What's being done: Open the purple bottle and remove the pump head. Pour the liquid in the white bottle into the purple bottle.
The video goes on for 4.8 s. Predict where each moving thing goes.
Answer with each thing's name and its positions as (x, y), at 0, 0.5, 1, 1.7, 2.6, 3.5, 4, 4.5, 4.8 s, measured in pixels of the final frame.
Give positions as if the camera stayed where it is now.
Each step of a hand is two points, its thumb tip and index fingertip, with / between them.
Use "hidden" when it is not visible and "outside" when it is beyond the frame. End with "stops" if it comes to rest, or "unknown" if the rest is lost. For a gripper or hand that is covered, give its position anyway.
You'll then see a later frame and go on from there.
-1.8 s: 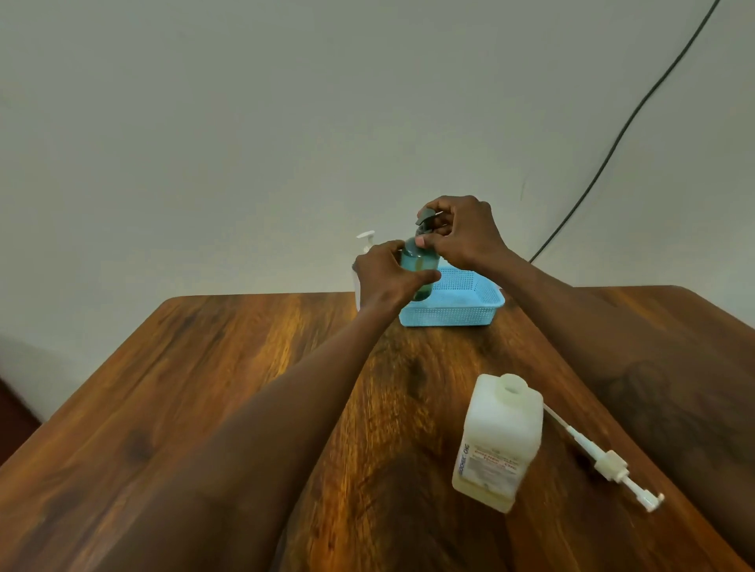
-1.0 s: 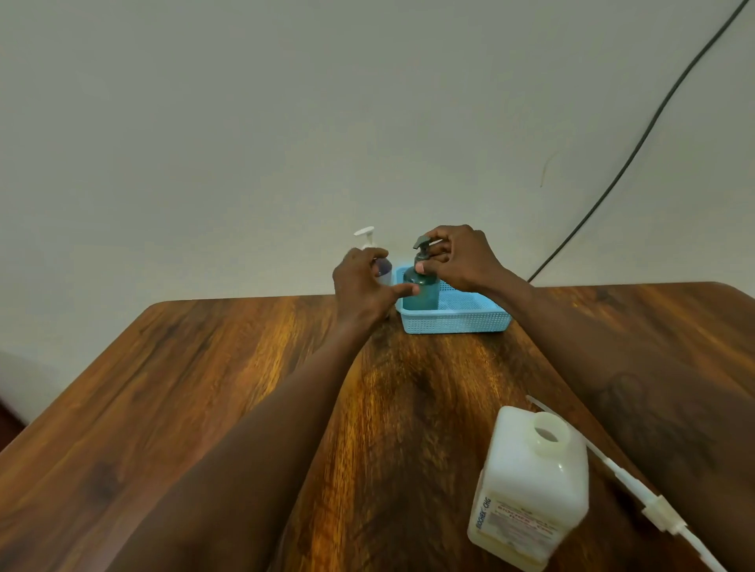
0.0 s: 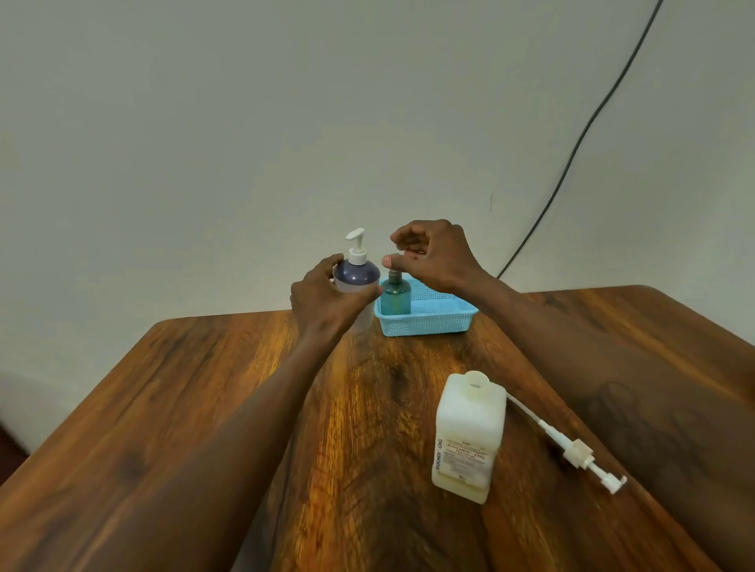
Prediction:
purple bottle: (356, 291) (366, 494) hidden hidden outside outside outside outside outside
short white pump head: (356, 251) (388, 268) (346, 376) (353, 393) (379, 459) (406, 553) stops
white square bottle: (468, 436) (468, 436) (468, 436) (468, 436) (468, 436) (468, 436) (468, 436) (471, 435) (472, 383)
left hand: (381, 281)/(343, 253) (412, 331)/(374, 295) (374, 453)/(331, 370) (376, 491)/(337, 388) (324, 509)/(291, 438) (360, 493)/(319, 420) (416, 459)/(372, 390) (433, 460)/(386, 390) (428, 470)/(390, 406)
right hand: (385, 262)/(395, 239) (364, 289)/(385, 273) (327, 398)/(334, 343) (314, 405)/(352, 366) (378, 457)/(365, 440) (390, 476)/(396, 465) (430, 430)/(468, 334) (445, 436)/(480, 367) (434, 408)/(462, 356)

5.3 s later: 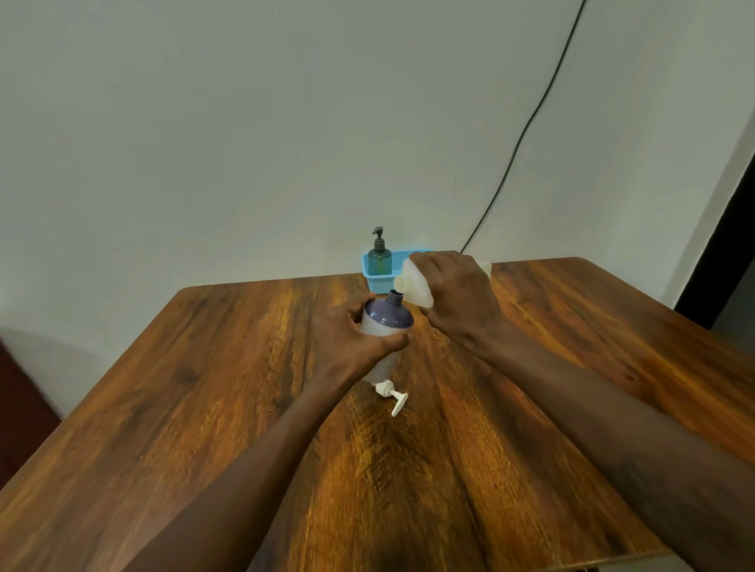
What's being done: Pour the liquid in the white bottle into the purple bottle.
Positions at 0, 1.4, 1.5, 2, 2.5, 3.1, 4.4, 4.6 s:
right hand: (423, 302)/(421, 258) (436, 298)/(417, 261) (436, 298)/(416, 261) (435, 298)/(414, 262) (430, 296)/(412, 263) (428, 300)/(410, 266) (429, 298)/(406, 260) (427, 293)/(403, 261)

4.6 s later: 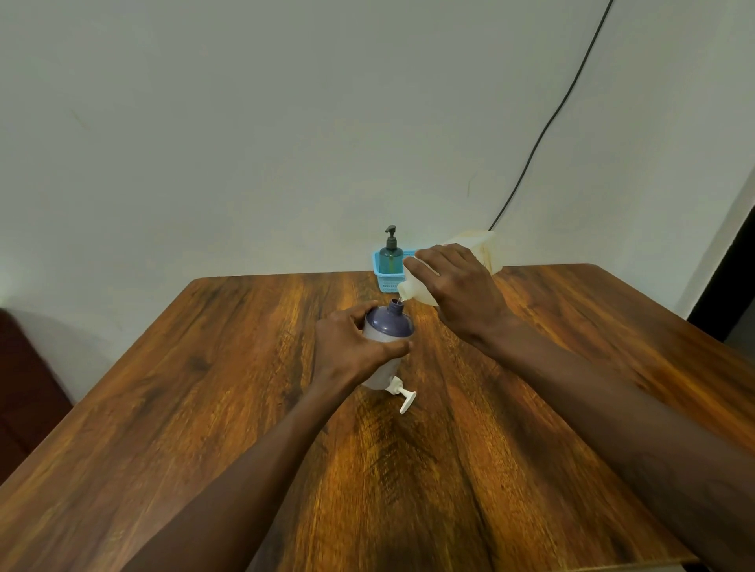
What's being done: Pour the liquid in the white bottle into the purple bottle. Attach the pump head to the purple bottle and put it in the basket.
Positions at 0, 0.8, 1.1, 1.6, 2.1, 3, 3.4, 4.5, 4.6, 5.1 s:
purple bottle: (386, 344) (385, 344) (385, 346) (378, 348) (364, 357) (337, 363) (333, 362) (357, 344) (358, 344) (364, 330)
short white pump head: (398, 388) (398, 388) (398, 388) (398, 388) (398, 388) (380, 377) (375, 267) (356, 291) (359, 288) (368, 276)
white square bottle: (452, 267) (448, 259) (448, 261) (425, 304) (433, 329) stops
left hand: (411, 339)/(386, 303) (408, 340)/(383, 305) (407, 340)/(383, 306) (401, 342)/(371, 306) (383, 352)/(351, 313) (357, 358)/(322, 318) (354, 359)/(324, 320) (377, 331)/(346, 294) (379, 329)/(350, 292) (387, 315)/(362, 279)
right hand: (440, 293)/(418, 259) (434, 284)/(410, 258) (433, 285)/(408, 260) (409, 323)/(424, 284) (410, 321)/(441, 285) (389, 370)/(371, 367) (376, 267)/(373, 256) (357, 293)/(354, 281) (356, 298)/(359, 283) (362, 281)/(371, 247)

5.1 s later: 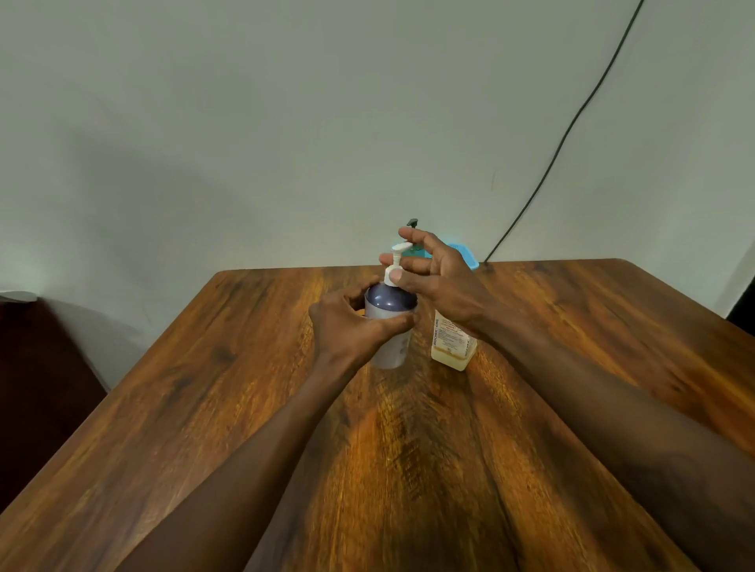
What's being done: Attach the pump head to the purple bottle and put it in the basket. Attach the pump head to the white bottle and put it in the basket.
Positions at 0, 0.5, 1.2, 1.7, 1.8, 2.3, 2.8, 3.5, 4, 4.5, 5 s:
purple bottle: (389, 324) (400, 314) (424, 287) (434, 233) (441, 226) (455, 222) (455, 246) stops
short white pump head: (394, 270) (408, 259) (430, 227) (443, 181) (452, 177) (460, 191) (459, 224) (461, 227) (461, 227) (461, 227) hidden
white square bottle: (454, 333) (454, 333) (454, 333) (454, 333) (454, 333) (454, 333) (454, 333) (454, 333) (457, 323) (450, 325) (415, 320)
long white pump head: (541, 353) (541, 353) (541, 353) (541, 353) (541, 353) (541, 353) (541, 353) (541, 353) (542, 357) (504, 340) (498, 186)
left hand: (412, 309)/(386, 273) (426, 299)/(397, 265) (451, 267)/(422, 238) (462, 216)/(432, 195) (467, 209)/(438, 191) (473, 217)/(453, 205) (467, 251)/(455, 243) (462, 242)/(444, 246) (484, 326)/(466, 284) (463, 328)/(442, 286) (433, 321)/(406, 276)
right hand: (387, 275)/(396, 241) (393, 272)/(407, 238) (415, 246)/(427, 214) (431, 193)/(458, 176) (439, 187)/(458, 183) (452, 201)/(467, 198) (451, 233)/(465, 228) (481, 269)/(483, 264) (543, 347)/(525, 353) (510, 337)/(502, 328) (490, 196)/(496, 175)

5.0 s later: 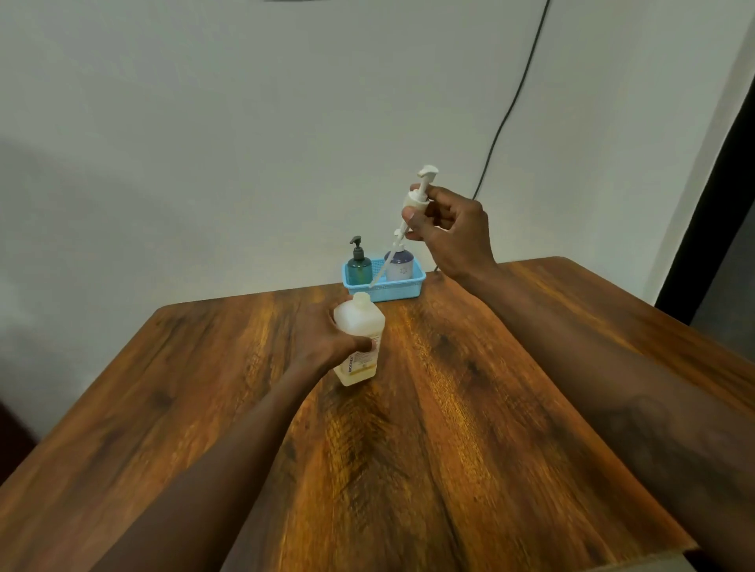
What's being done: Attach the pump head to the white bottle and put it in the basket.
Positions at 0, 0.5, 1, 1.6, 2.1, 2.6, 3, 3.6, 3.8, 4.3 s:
white square bottle: (359, 340) (356, 329) (364, 309) (379, 304) (385, 299) (391, 291) (392, 292) (407, 297) (405, 296) (414, 287)
long white pump head: (415, 203) (383, 217) (368, 244) (383, 235) (390, 230) (399, 222) (401, 225) (397, 229) (403, 229) (408, 226)
left hand: (373, 339)/(344, 297) (372, 326)/(346, 284) (386, 291)/(353, 256) (402, 282)/(367, 252) (408, 277)/(375, 246) (415, 270)/(379, 240) (415, 272)/(383, 242) (422, 274)/(390, 249) (422, 275)/(394, 248) (431, 270)/(404, 245)
right hand: (408, 213)/(413, 193) (376, 231)/(376, 210) (357, 258)/(372, 245) (381, 247)/(383, 224) (387, 240)/(390, 214) (365, 222)/(399, 217) (371, 238)/(404, 227) (392, 239)/(403, 216) (399, 238)/(414, 195) (409, 229)/(417, 194)

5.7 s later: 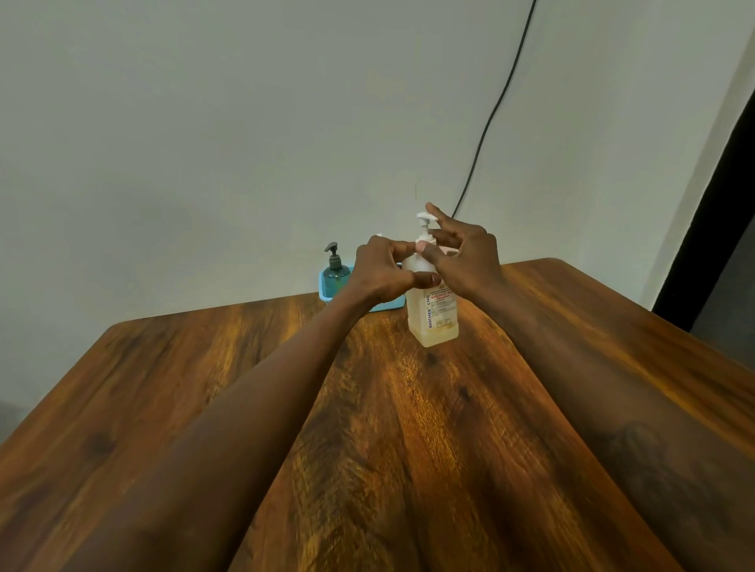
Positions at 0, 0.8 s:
white square bottle: (431, 300) (457, 255)
long white pump head: (426, 238) (459, 221)
left hand: (432, 277)/(423, 253) (463, 244)/(453, 233)
right hand: (418, 246)/(432, 209) (450, 226)/(460, 222)

